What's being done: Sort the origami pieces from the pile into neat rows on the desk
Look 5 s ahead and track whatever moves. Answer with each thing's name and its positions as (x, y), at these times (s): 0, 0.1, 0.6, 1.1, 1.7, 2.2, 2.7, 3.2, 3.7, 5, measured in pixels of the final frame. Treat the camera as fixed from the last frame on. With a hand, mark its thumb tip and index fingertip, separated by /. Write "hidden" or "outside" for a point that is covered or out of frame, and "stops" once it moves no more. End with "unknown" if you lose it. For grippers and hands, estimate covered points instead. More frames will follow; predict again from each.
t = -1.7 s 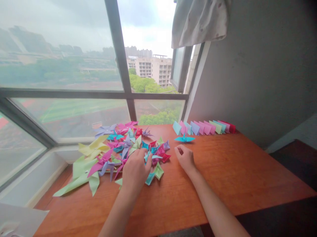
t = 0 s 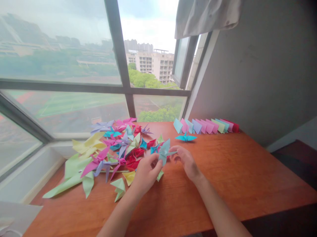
light blue paper crane: (164, 152) (164, 153) (170, 158) (171, 158) (166, 151) (166, 152) (166, 152) (166, 148) (203, 140) (199, 138)
left hand: (163, 161)/(163, 167) (163, 161)/(161, 169) (167, 163)/(167, 167) (167, 162)/(165, 168) (162, 158)/(162, 162) (164, 162)/(166, 164) (162, 160)/(164, 163) (160, 157)/(162, 159) (165, 163)/(167, 165) (165, 164)/(168, 166)
right hand: (178, 149)/(170, 152) (180, 147)/(171, 150) (175, 154)/(174, 152) (179, 147)/(179, 146) (181, 149)/(177, 147) (168, 157)/(168, 154) (168, 157)/(168, 153) (174, 152)/(173, 155) (209, 143)/(209, 145) (203, 139)/(203, 141)

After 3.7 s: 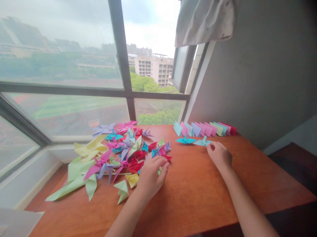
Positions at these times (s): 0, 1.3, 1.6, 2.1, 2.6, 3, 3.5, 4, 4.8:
lavender paper crane: (106, 169) (106, 169) (106, 169) (106, 169) (106, 169) (107, 166) (158, 158) (179, 152) (180, 161)
left hand: (168, 165)/(170, 167) (168, 166)/(170, 168) (167, 166)/(169, 168) (153, 161)/(156, 160) (97, 174)/(94, 171) (99, 175)/(97, 176) (158, 158)/(157, 164) (171, 156)/(171, 151) (178, 163)/(176, 168)
right hand: (208, 145)/(209, 148) (202, 142)/(203, 144) (201, 143)/(201, 146) (184, 152)/(183, 155) (186, 152)/(185, 155) (187, 151)/(186, 154) (179, 163)/(177, 154) (183, 154)/(181, 152) (186, 156)/(184, 161)

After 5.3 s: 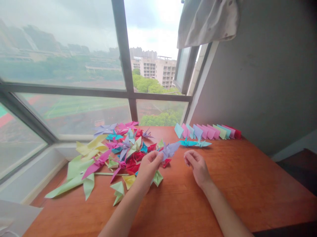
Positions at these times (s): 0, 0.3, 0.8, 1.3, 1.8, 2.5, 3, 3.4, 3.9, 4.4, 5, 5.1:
lavender paper crane: (169, 151) (172, 156) (207, 141) (217, 147) (213, 144) stops
magenta paper crane: (98, 163) (98, 163) (98, 163) (98, 163) (98, 163) (98, 163) (98, 163) (98, 163) (100, 162) (141, 154) (177, 162) (177, 163)
left hand: (166, 154)/(164, 162) (171, 161)/(171, 166) (173, 165)/(173, 172) (174, 166)/(173, 173) (174, 167)/(174, 173) (171, 164)/(172, 169) (125, 155)/(127, 154) (94, 164)/(87, 165) (99, 166)/(94, 167) (136, 160)/(134, 151) (174, 166)/(174, 162) (175, 167)/(174, 169)
right hand: (186, 154)/(185, 158) (178, 162)/(178, 162) (213, 146)/(213, 149) (223, 150)/(224, 153) (217, 146)/(218, 148) (200, 146)/(199, 148) (185, 156)/(184, 160) (185, 156)/(184, 160) (185, 155)/(184, 160) (184, 155)/(182, 159) (181, 158)/(181, 159) (181, 159)/(181, 159)

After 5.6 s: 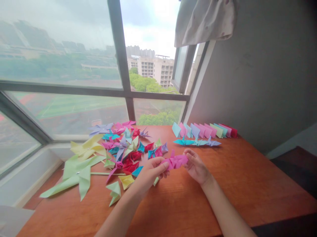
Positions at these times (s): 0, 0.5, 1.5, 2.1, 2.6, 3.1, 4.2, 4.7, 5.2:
magenta paper crane: (176, 161) (168, 154) (230, 146) (223, 143) stops
lavender paper crane: (121, 147) (121, 147) (121, 147) (121, 147) (121, 147) (121, 147) (121, 147) (119, 143) (165, 149)
left hand: (170, 163)/(169, 170) (167, 159)/(166, 166) (174, 171)/(175, 175) (173, 171)/(174, 176) (173, 171)/(174, 176) (173, 171)/(174, 175) (117, 144)/(117, 142) (110, 145)/(112, 144) (154, 149)/(156, 149)
right hand: (187, 155)/(186, 152) (178, 160)/(178, 160) (236, 150)/(235, 151) (227, 146)/(227, 147) (226, 145)/(227, 147) (225, 144)/(226, 145) (181, 153)/(180, 158) (181, 153)/(179, 157) (178, 155)/(174, 157)

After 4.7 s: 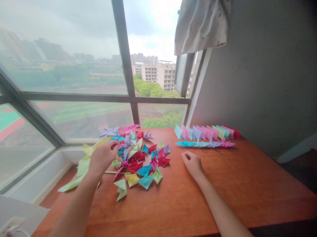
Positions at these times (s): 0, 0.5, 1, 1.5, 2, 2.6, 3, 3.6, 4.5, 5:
lavender paper crane: (126, 144) (167, 149) (173, 150) (174, 150) (171, 160) (172, 163) (177, 163) (166, 152) (221, 148) (240, 146)
left hand: (118, 146)/(120, 145) (156, 149)/(158, 149) (168, 153)/(166, 157) (166, 153)/(164, 149) (165, 159)/(165, 165) (170, 166)/(169, 172) (171, 167)/(168, 175) (167, 156)/(166, 164) (174, 167)/(174, 174) (176, 168)/(174, 176)
right hand: (183, 154)/(181, 158) (179, 155)/(176, 157) (177, 154)/(175, 156) (180, 155)/(177, 158) (178, 160)/(179, 164) (176, 163)/(176, 166) (187, 158)/(188, 165) (183, 153)/(183, 159) unknown

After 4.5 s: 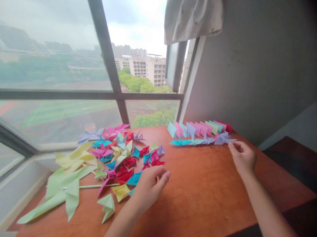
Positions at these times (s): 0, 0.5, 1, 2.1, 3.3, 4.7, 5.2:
lavender paper crane: (218, 145) (233, 141) (230, 139) (233, 139) stops
light green paper crane: (125, 153) (125, 153) (125, 153) (125, 153) (128, 148) (169, 164) (169, 169)
left hand: (170, 174)/(170, 182) (172, 175)/(170, 184) (172, 176)/(171, 184) (169, 174)/(169, 181) (129, 148)/(128, 150) (162, 169)/(162, 171) (166, 175)/(164, 181)

